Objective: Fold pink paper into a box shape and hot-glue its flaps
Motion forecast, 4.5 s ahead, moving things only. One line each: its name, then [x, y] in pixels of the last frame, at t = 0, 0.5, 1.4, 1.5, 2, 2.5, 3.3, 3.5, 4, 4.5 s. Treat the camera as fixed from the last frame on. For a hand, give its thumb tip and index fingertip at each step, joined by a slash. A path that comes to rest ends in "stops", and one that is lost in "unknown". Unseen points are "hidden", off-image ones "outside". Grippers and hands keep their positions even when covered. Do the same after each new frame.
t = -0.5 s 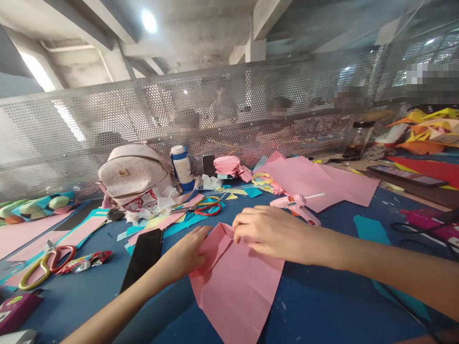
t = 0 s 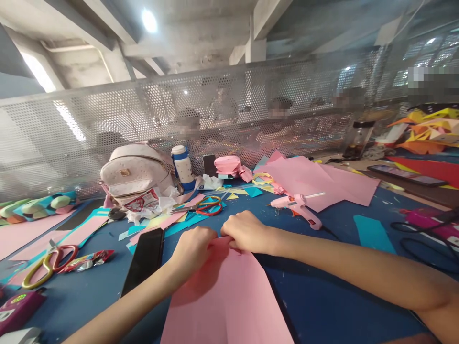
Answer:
folded pink paper box: [226, 296] [235, 290] [239, 266] [238, 269] [238, 262] [236, 270] [239, 265] stops
pink hot glue gun: [297, 205] [297, 205] [297, 205] [297, 205] [294, 194] [242, 242] [226, 240] [228, 242] [226, 246] [224, 240]
left hand: [204, 244]/[207, 252] [201, 244]/[201, 247] [204, 240]/[195, 237] [204, 240]/[195, 237] [203, 238]/[196, 237] [203, 239]/[199, 240] stops
right hand: [233, 241]/[232, 239] [231, 232]/[226, 233] [326, 209]/[321, 209] [326, 209]/[321, 209] [293, 195]/[288, 206] [243, 258]/[247, 260] [234, 252]/[223, 253] [235, 254]/[221, 255] [231, 256]/[239, 261] [230, 252]/[223, 253]

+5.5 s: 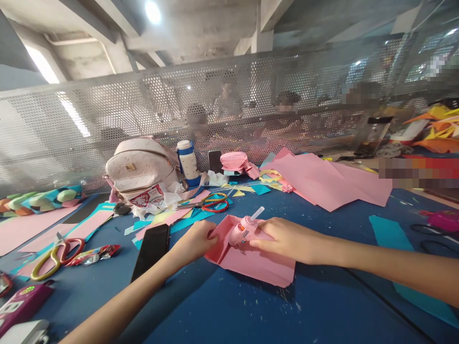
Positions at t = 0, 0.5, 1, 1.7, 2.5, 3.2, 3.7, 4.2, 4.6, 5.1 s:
folded pink paper box: [252, 256] [251, 261] [252, 258] [250, 255] [250, 253] [244, 262] [246, 271] [245, 281] [244, 296] [243, 296]
pink hot glue gun: [245, 231] [248, 228] [251, 224] [247, 224] [253, 217] [296, 191] [302, 198] [300, 202] stops
left hand: [213, 239]/[209, 240] [213, 239]/[208, 238] [212, 238]/[206, 237] [212, 237]/[207, 237] [211, 238]/[207, 236] [205, 234]/[202, 233] [205, 238]/[205, 240] [205, 241]/[207, 244] [213, 242]/[215, 246] [203, 245]/[208, 247]

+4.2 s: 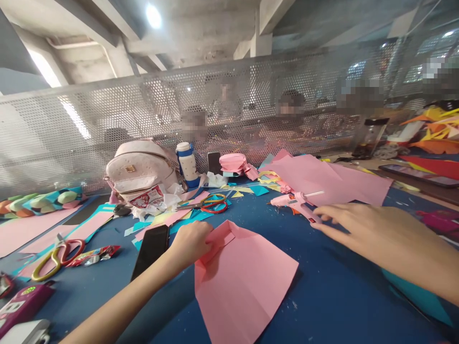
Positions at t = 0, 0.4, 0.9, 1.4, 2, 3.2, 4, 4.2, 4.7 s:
folded pink paper box: [242, 280] [241, 295] [240, 294] [246, 288] stops
translucent white glue stick: hidden hidden hidden hidden hidden hidden [238, 228] [243, 239] [230, 235]
left hand: [203, 241]/[205, 244] [211, 243]/[213, 246] [202, 245]/[207, 247] [206, 244]/[209, 248] [204, 244]/[209, 248] [206, 244]/[210, 249] [206, 244]/[211, 247] [207, 244]/[210, 247] [212, 246]/[210, 250]
right hand: [313, 225]/[309, 217] [236, 236]/[235, 234] [234, 236]/[231, 236] [219, 225]/[225, 226] [221, 199]/[222, 193] [226, 190]/[217, 189] [241, 234]/[242, 246] [252, 244]/[244, 256] [232, 244]/[222, 249]

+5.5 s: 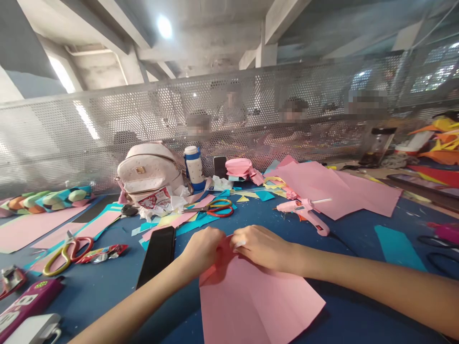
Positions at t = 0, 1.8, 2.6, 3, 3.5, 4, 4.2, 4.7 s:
translucent white glue stick: [236, 247] hidden [236, 264] [236, 275] [235, 265] [235, 257] [236, 254] [249, 258]

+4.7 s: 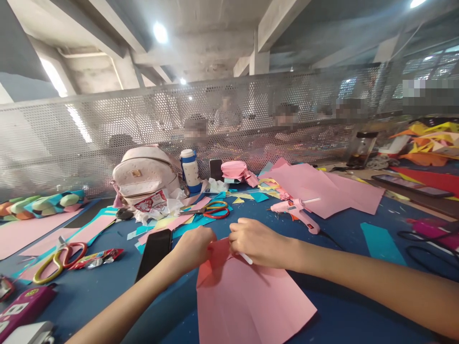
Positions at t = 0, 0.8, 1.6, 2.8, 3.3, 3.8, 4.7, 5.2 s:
folded pink paper box: [249, 294] [250, 294] [248, 294] [246, 293] [248, 297] [251, 297] [219, 300] [222, 300]
translucent white glue stick: [244, 256] [255, 251] [256, 246] [233, 217] [246, 220] stops
left hand: [204, 246]/[209, 252] [204, 247]/[211, 252] [204, 247]/[210, 253] [211, 251]/[222, 244] [216, 249]/[221, 250] [229, 254]/[222, 258] [230, 261]/[221, 263] [222, 251]/[233, 251]
right hand: [241, 246]/[243, 254] [250, 244]/[253, 254] [250, 249]/[252, 256] [253, 218]/[241, 218] [236, 243]/[240, 247] [240, 226]/[234, 229] [236, 237]/[249, 253] [237, 235]/[248, 251]

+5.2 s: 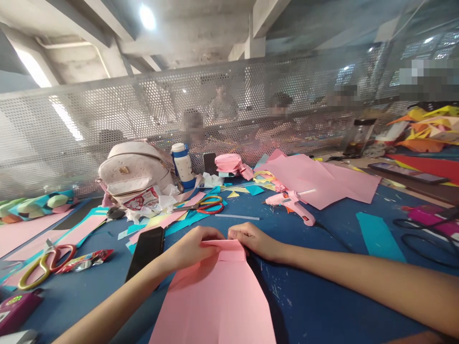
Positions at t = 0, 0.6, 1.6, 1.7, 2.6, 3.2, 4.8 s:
folded pink paper box: [214, 298] [215, 295] [218, 290] [218, 290] [218, 290] [217, 296] [211, 226]
left hand: [212, 248]/[225, 248] [215, 246]/[230, 230] unknown
right hand: [228, 231]/[239, 248] [230, 219]/[243, 233] [235, 218]/[245, 234] [235, 218]/[245, 234] [236, 218]/[231, 236] [246, 235]/[235, 239] [227, 250]/[221, 224]

